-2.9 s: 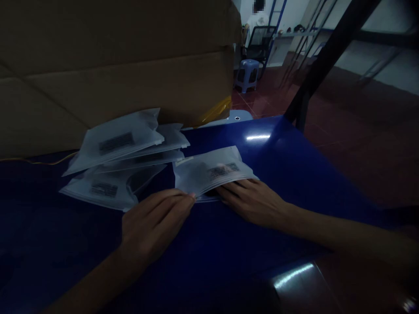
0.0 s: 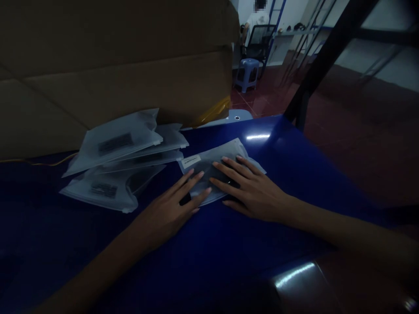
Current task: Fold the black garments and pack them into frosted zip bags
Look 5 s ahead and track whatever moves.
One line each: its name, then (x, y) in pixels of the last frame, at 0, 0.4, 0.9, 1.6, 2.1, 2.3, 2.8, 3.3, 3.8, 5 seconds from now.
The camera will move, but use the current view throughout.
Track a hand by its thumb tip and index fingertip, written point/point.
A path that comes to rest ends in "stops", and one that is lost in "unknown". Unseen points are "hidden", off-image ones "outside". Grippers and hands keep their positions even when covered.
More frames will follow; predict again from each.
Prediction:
frosted zip bag: (219, 170) (233, 150) (265, 128) stops
frosted zip bag: (116, 141) (116, 141) (116, 141) (116, 141) (116, 141) (116, 141) (116, 141) (120, 142) (173, 159) (205, 190)
left hand: (194, 210)/(211, 191) (200, 216)/(212, 191) (199, 216)/(211, 191) (199, 216)/(210, 191) (199, 216)/(211, 192) (199, 217)/(210, 192) (184, 188)/(185, 161) (168, 172)/(159, 140) (198, 201)/(204, 183) (208, 244)/(223, 244)
right hand: (224, 202)/(210, 179) (236, 173)/(225, 156) (259, 149)/(251, 126) unknown

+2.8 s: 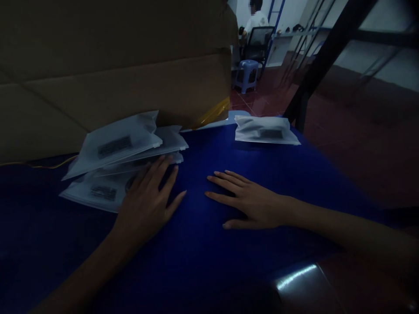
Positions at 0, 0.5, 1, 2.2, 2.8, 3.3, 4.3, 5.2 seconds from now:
frosted zip bag: (115, 144) (120, 145) (172, 162) (205, 193) (210, 180) (218, 170) (220, 177) (222, 179)
black garment: hidden hidden hidden hidden hidden hidden (223, 177) (227, 221)
left hand: (184, 191)/(185, 164) (167, 175)/(159, 144) (198, 204)/(204, 186) (208, 249)/(222, 248) (181, 199)/(197, 200) (181, 192)/(183, 194) unknown

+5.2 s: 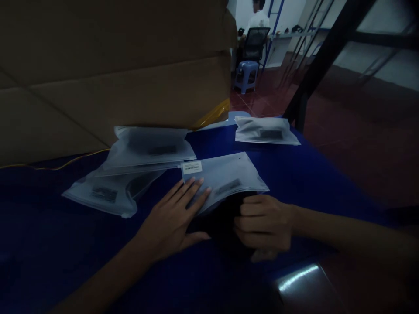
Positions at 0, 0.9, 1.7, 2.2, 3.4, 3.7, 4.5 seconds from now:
frosted zip bag: (223, 179) (214, 157) stops
black garment: (228, 221) (220, 205) (219, 201) (213, 195) (207, 190) (207, 197) (222, 227)
left hand: (212, 238)/(212, 190) (190, 198)/(199, 172) (184, 213)/(209, 192) (183, 208)/(188, 201) (168, 183)/(171, 180) (190, 240)/(193, 252) (197, 216)/(207, 204)
right hand: (249, 261)/(238, 237) (233, 219)/(219, 202) (237, 183)/(231, 167) (251, 178)/(250, 170) (240, 185)/(233, 163) (240, 191)/(231, 175) outside/(314, 289)

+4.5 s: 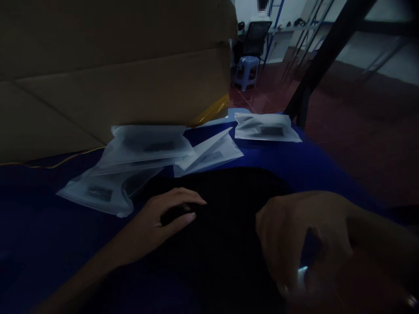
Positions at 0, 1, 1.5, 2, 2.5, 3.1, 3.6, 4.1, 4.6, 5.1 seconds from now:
black garment: (219, 229) (218, 235) (214, 225) (215, 226) (216, 221) (216, 223) (216, 223) (218, 220) (214, 219) (217, 226)
left hand: (194, 216)/(204, 204) (186, 259)/(200, 232) (193, 277)/(216, 210) (164, 301)/(207, 218) (204, 269)/(214, 199) unknown
right hand: outside/(317, 296) (268, 246)/(255, 238) (231, 227)/(216, 194) (237, 223)/(239, 223) (233, 229)/(214, 178) (232, 217)/(216, 177) (231, 207)/(216, 177) (244, 191)/(245, 184) (293, 248)/(269, 224) (273, 230)/(271, 228)

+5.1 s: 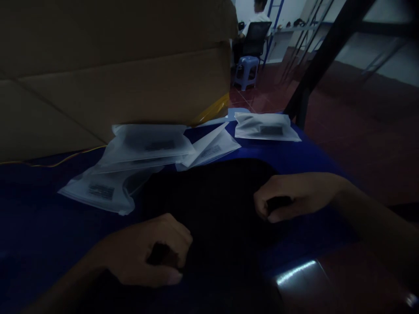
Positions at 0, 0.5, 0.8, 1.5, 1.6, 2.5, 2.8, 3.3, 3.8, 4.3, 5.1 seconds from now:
black garment: (217, 222) (208, 205) (207, 205) (211, 198) (211, 198) (210, 196) (211, 195) (213, 189) (218, 191) (227, 200) (213, 216)
left hand: (191, 282)/(170, 285) (159, 183)/(179, 171) (161, 182)/(172, 168) (201, 220)/(205, 183) (198, 219)/(204, 183) (195, 216)/(203, 183) (195, 218)/(204, 186) (191, 204)/(200, 182) (193, 221)/(210, 195) (202, 231)/(218, 200) (192, 224)/(185, 164)
right hand: (272, 226)/(271, 225) (250, 152)/(244, 155) (256, 174)/(237, 156) (233, 208)/(213, 186) unknown

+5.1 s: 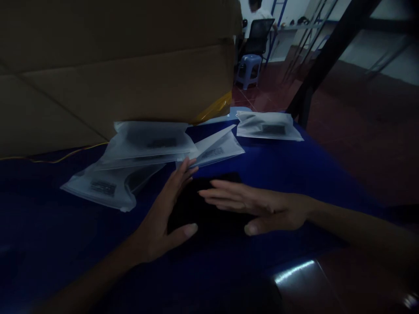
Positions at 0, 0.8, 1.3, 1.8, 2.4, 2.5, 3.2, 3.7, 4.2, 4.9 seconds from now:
black garment: (216, 213) (221, 201) (220, 200) (223, 193) (228, 189) (228, 188) (214, 193) (218, 196) (219, 198) (227, 174)
left hand: (194, 221)/(188, 161) (205, 223)/(218, 190) (203, 218)/(215, 188) (204, 234)/(220, 200) (202, 249)/(218, 204) (204, 249)/(220, 204) (204, 236)/(216, 207) (197, 223)/(219, 217) (201, 212)/(215, 198) (197, 201)/(198, 171)
right hand: (246, 234)/(210, 184) (242, 201)/(224, 192) (232, 206)/(216, 178) (238, 180)/(232, 157) (247, 176)/(237, 153) (245, 180)/(237, 152) (234, 210)/(219, 199) (242, 201)/(223, 198) (231, 247)/(227, 212) (245, 183)/(228, 175)

